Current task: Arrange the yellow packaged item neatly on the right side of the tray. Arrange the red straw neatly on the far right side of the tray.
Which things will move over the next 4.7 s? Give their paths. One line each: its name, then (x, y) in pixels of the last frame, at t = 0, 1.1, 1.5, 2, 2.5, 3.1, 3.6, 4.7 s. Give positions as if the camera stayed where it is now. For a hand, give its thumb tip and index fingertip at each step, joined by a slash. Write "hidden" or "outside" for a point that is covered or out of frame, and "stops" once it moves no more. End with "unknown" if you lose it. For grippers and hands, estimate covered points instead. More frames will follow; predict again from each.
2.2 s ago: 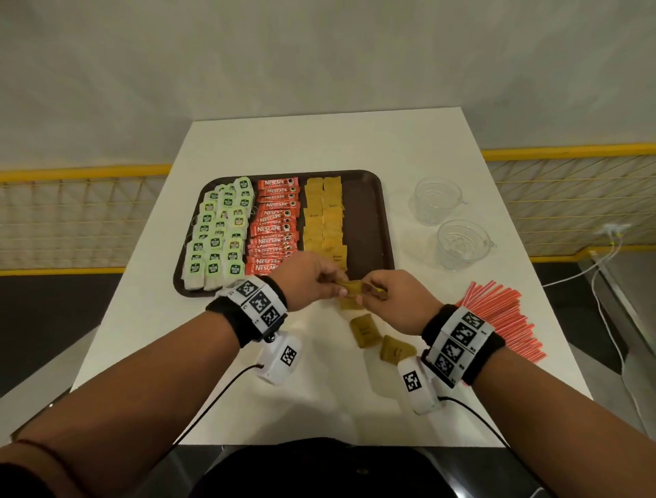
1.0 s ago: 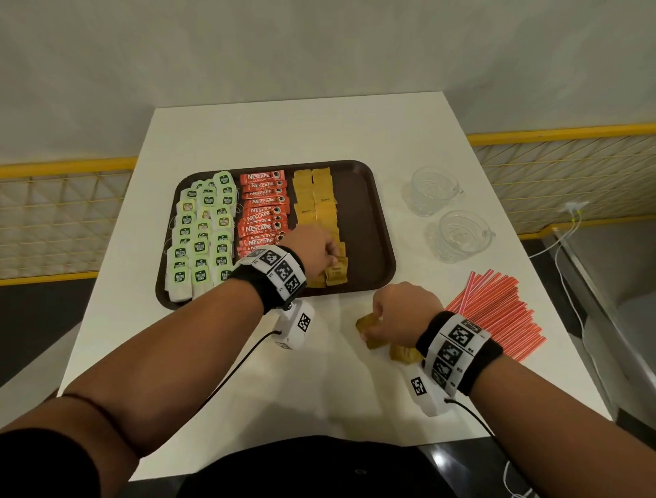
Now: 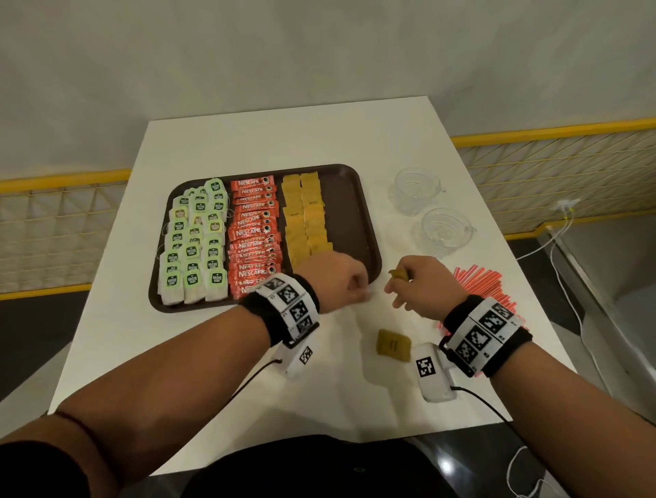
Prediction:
yellow sugar packet: (399, 274) (303, 276) (303, 276) (307, 277) (300, 277) stops
yellow sugar packet: (394, 344) (329, 266) (325, 275) stops
bundle of red straws: (480, 285) (480, 285) (480, 285) (480, 285) (480, 285) (500, 298) (493, 307) (485, 296)
left hand: (370, 293)/(361, 289) (301, 275)/(295, 267) (298, 274)/(297, 263) (299, 266)/(294, 254) (439, 282)/(425, 276) (495, 317)/(463, 297) (473, 316)/(458, 298) (462, 296)/(452, 292)
right hand: (393, 282)/(396, 289) (332, 257)/(334, 257) (326, 271)/(328, 264) (324, 271)/(330, 250) (475, 276)/(459, 276) (504, 301)/(488, 278) (484, 313)/(476, 299) (477, 296)/(472, 294)

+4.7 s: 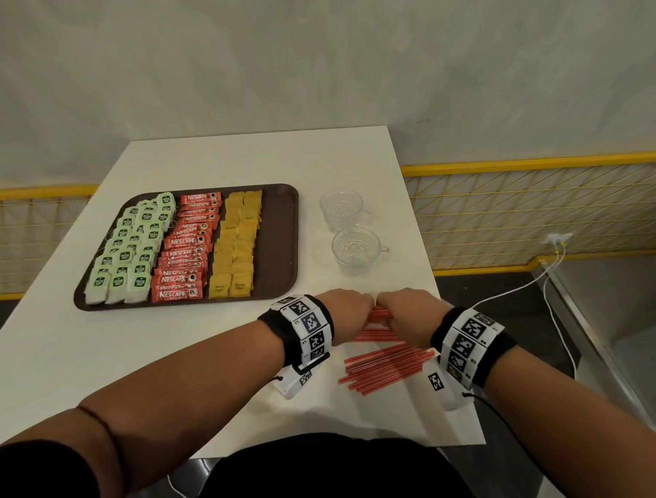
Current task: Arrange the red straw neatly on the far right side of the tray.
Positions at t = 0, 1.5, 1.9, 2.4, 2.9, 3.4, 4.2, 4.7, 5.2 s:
bundle of red straws: (379, 314) (289, 264) (261, 237) (282, 216) (283, 222) (276, 216) stops
bundle of red straws: (387, 367) (387, 367) (387, 367) (387, 367) (387, 367) (387, 367) (387, 367) (379, 361) (380, 342)
left hand: (368, 315)/(362, 311) (301, 275)/(278, 282) (273, 246)/(254, 250) (290, 217)/(282, 225) (281, 214)/(270, 206) (287, 243)/(269, 215) (295, 226)/(291, 218) (345, 346)/(348, 323) (371, 349)/(362, 337)
right hand: (381, 316)/(381, 314) (294, 236)/(305, 250) (271, 214)/(284, 222) (295, 270)/(302, 268) (287, 270)/(295, 267) (286, 272)/(293, 267) (302, 291)/(300, 279) (404, 389)/(384, 317) (384, 347)/(389, 338)

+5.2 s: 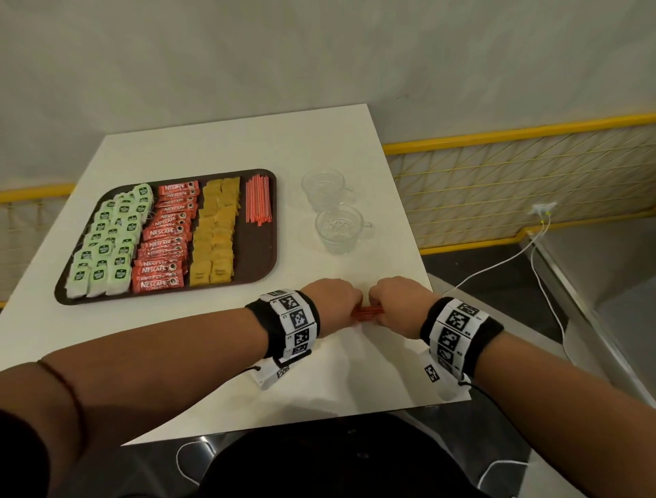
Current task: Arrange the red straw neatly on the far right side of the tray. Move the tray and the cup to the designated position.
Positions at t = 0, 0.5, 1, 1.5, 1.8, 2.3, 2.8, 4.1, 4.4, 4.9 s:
bundle of red straws: (258, 199) (258, 199) (258, 199) (258, 199) (258, 199) (258, 199) (258, 199) (258, 199) (260, 198) (224, 180)
bundle of red straws: (367, 312) (363, 312) (362, 305) (341, 263) (291, 238) (233, 220) (237, 243) (260, 244) (264, 244) (220, 221)
brown serving tray: (172, 235) (172, 235) (172, 235) (172, 235) (172, 235) (172, 235) (172, 235) (172, 235) (177, 234) (144, 209)
left hand: (360, 320)/(350, 310) (351, 307)/(348, 304) (346, 301)/(346, 300) (330, 271)/(317, 267) (303, 246)/(287, 237) (225, 191)/(233, 219) (243, 249)/(226, 253) (166, 207)/(166, 211) (67, 261)/(61, 268) (48, 231)/(37, 238)
right hand: (372, 318)/(377, 309) (362, 311)/(371, 311) (369, 306)/(368, 302) (347, 270)/(357, 266) (290, 228)/(296, 239) (231, 203)/(246, 220) (235, 207)/(252, 219) (270, 250)/(273, 247) (277, 253)/(278, 241) (239, 227)/(244, 217)

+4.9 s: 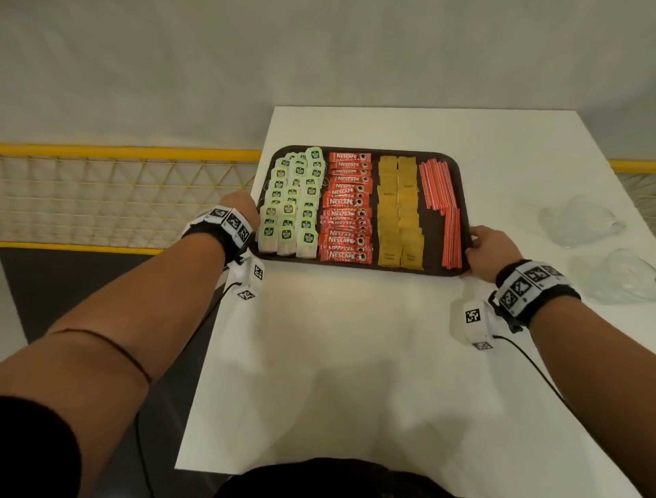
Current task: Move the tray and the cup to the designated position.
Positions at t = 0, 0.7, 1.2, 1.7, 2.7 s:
bundle of red straws: (452, 238) (444, 225) stops
brown serving tray: (361, 208) (358, 194) stops
clear glass cup: (584, 220) (584, 220) (584, 220) (581, 216) (483, 157)
clear glass cup: (621, 276) (621, 276) (621, 276) (620, 275) (484, 205)
left hand: (253, 215)/(245, 222) (258, 203)/(254, 205) (544, 222)/(533, 188) (585, 240)/(574, 191) (484, 174)/(476, 134)
right hand: (471, 248)/(466, 234) (461, 228)/(469, 216) (634, 273)/(651, 219) (629, 307)/(625, 246) (491, 229)/(490, 184)

